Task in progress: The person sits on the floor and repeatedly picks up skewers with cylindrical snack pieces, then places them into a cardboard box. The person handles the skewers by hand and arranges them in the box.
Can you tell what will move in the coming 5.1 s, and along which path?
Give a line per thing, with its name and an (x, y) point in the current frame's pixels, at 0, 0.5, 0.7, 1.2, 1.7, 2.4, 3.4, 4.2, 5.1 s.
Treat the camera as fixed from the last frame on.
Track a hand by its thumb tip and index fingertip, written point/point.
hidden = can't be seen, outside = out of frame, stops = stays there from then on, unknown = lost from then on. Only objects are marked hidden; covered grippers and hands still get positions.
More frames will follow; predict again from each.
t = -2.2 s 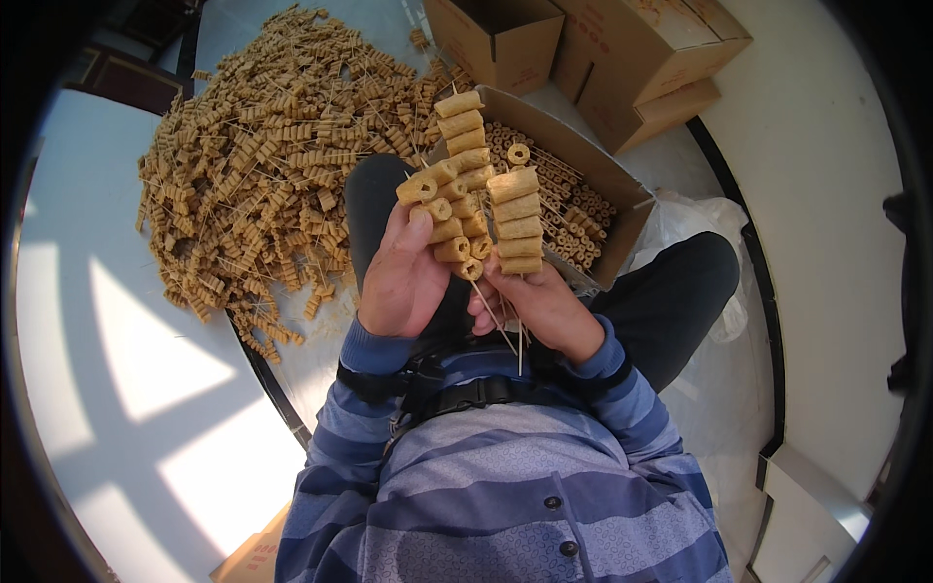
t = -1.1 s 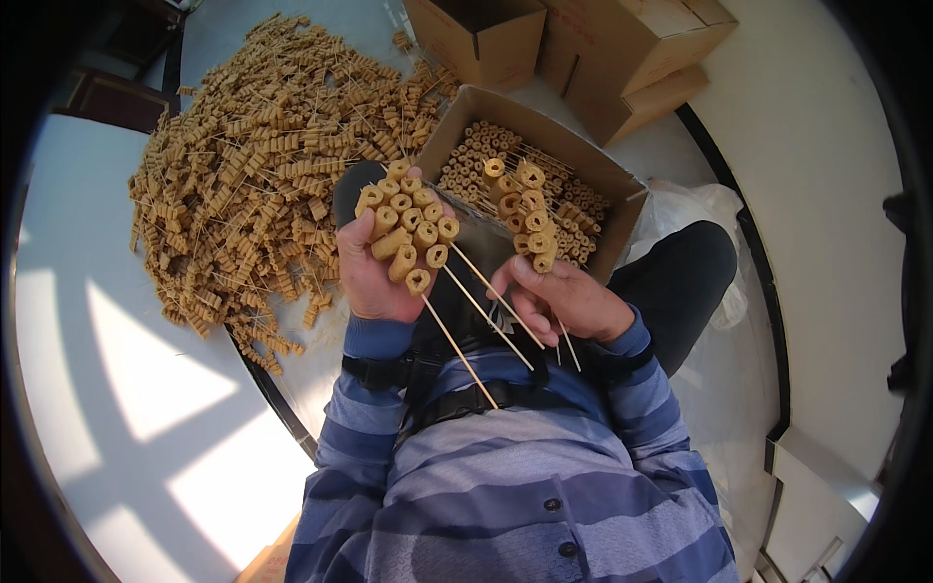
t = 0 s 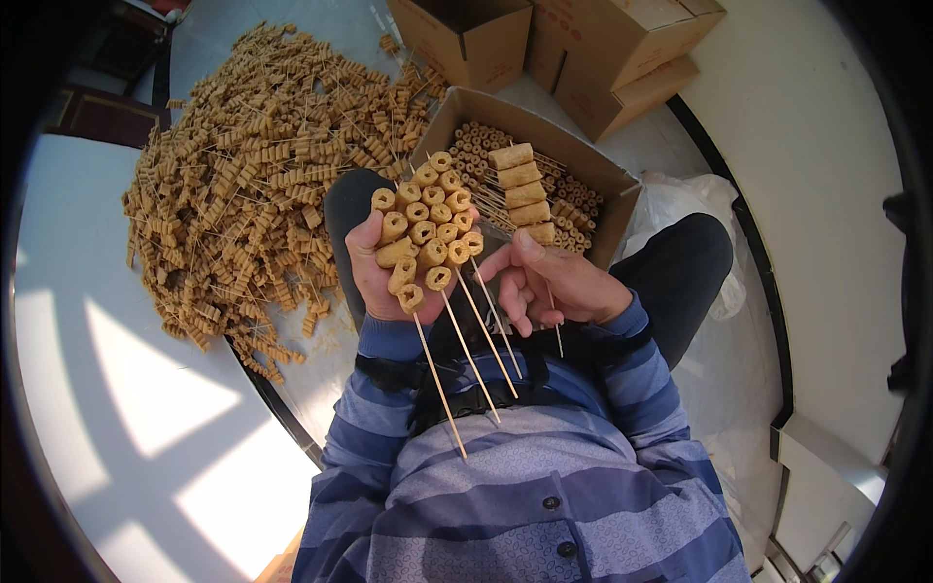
bunch of snack skewers: (424, 233) (454, 242) (453, 247) (440, 232) (452, 214) (480, 199) (540, 137) (563, 173) (539, 162)
single snack skewer: (523, 195) (509, 216) (508, 222) hidden hidden hidden hidden hidden hidden
left hand: (367, 213)/(438, 183) (389, 223)/(456, 196) (382, 228)/(458, 195) (375, 209)/(464, 171) (413, 208)/(463, 178) (440, 201)/(463, 170) (548, 176)/(526, 91) (545, 203)/(572, 129) (529, 190)/(542, 116)
right hand: (516, 234)/(484, 285) (498, 276)/(491, 314) (495, 293)/(483, 325) (507, 279)/(489, 282) (444, 281)/(484, 188) (490, 256)/(512, 187) (552, 217)/(560, 209) (555, 228)/(558, 227) (561, 224)/(563, 222)

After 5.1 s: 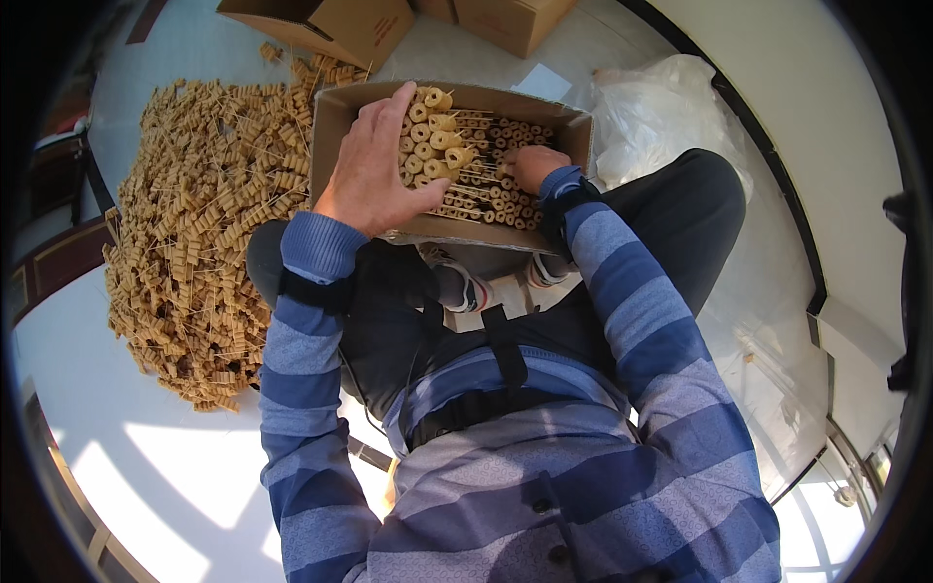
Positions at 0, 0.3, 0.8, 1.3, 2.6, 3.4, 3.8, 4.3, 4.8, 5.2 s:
bunch of snack skewers: (429, 141) (413, 145) (406, 141) (404, 145) (417, 143) (404, 136) (396, 133) (359, 122) (363, 126) (364, 127)
left hand: (432, 178)/(408, 84) (421, 181)/(389, 90) (414, 179)/(378, 91) (415, 181)/(376, 93) (424, 179)/(392, 89) unknown
right hand: (511, 171)/(515, 165) (501, 176)/(511, 170) (501, 178)/(507, 171) (502, 180)/(504, 166) (505, 179)/(493, 167) (504, 185)/(496, 171) (495, 185)/(498, 174) (487, 192)/(501, 173) (492, 199)/(503, 171) (496, 195)/(503, 170)

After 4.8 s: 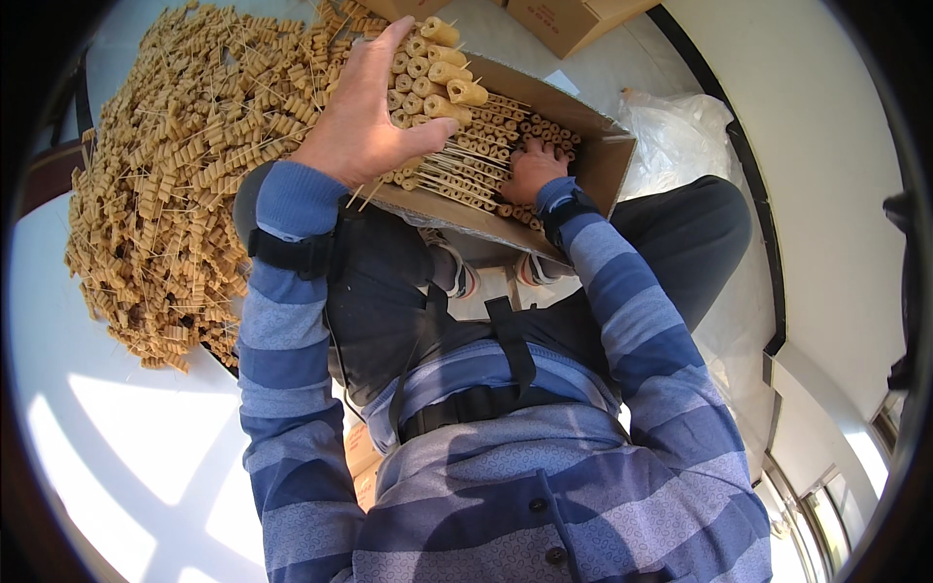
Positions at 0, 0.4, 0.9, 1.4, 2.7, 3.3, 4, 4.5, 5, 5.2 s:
bunch of snack skewers: (427, 77) (428, 79) (430, 87) (501, 112) (518, 91) (516, 96) (511, 116) (518, 119) (517, 122) (519, 126)
left hand: (440, 123)/(407, 20) (442, 123)/(405, 20) (447, 130)/(411, 28) (494, 151)/(499, 50) (511, 131)/(511, 24) (508, 139)/(516, 34) (488, 145)/(522, 60) (503, 149)/(531, 65) (501, 153)/(531, 67) (502, 159)/(535, 74)
right hand: (504, 188)/(518, 162) (507, 185)/(518, 162) (515, 188)/(521, 154) (540, 184)/(541, 172) (537, 169)/(536, 152) (542, 172)/(540, 166) (528, 173)/(525, 159) (535, 171)/(531, 167) (534, 175)/(528, 173) (526, 174)/(518, 165)

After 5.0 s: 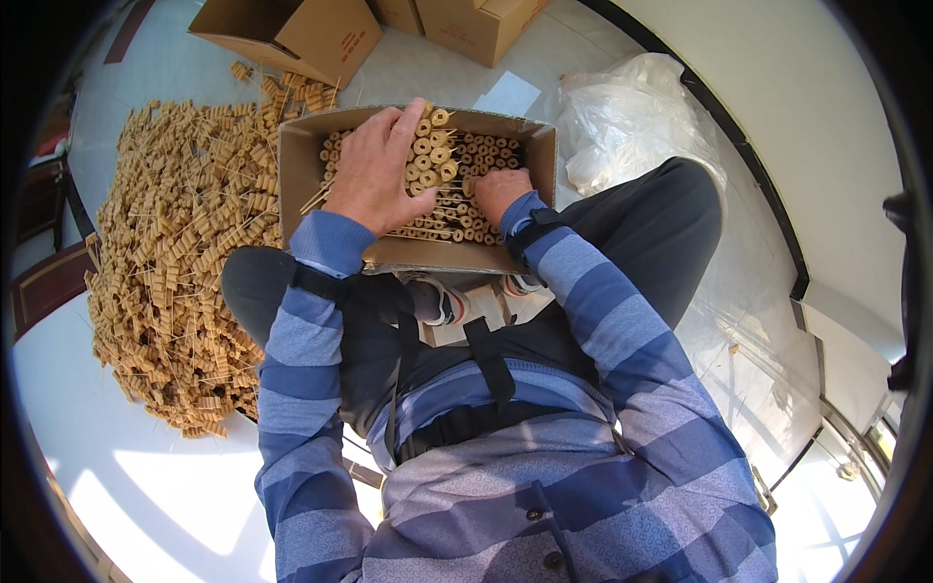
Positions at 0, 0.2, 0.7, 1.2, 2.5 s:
bunch of snack skewers: (427, 153) (431, 156) (468, 175) (493, 172) (500, 164)
left hand: (426, 186)/(419, 100) (429, 190)/(426, 103) (457, 209)/(474, 130) (475, 201)/(504, 136) (486, 185)/(518, 132)
right hand: (486, 190)/(483, 189) (478, 193)/(470, 185) (477, 202)/(479, 200) (477, 220)/(489, 210) (468, 264)/(470, 245)

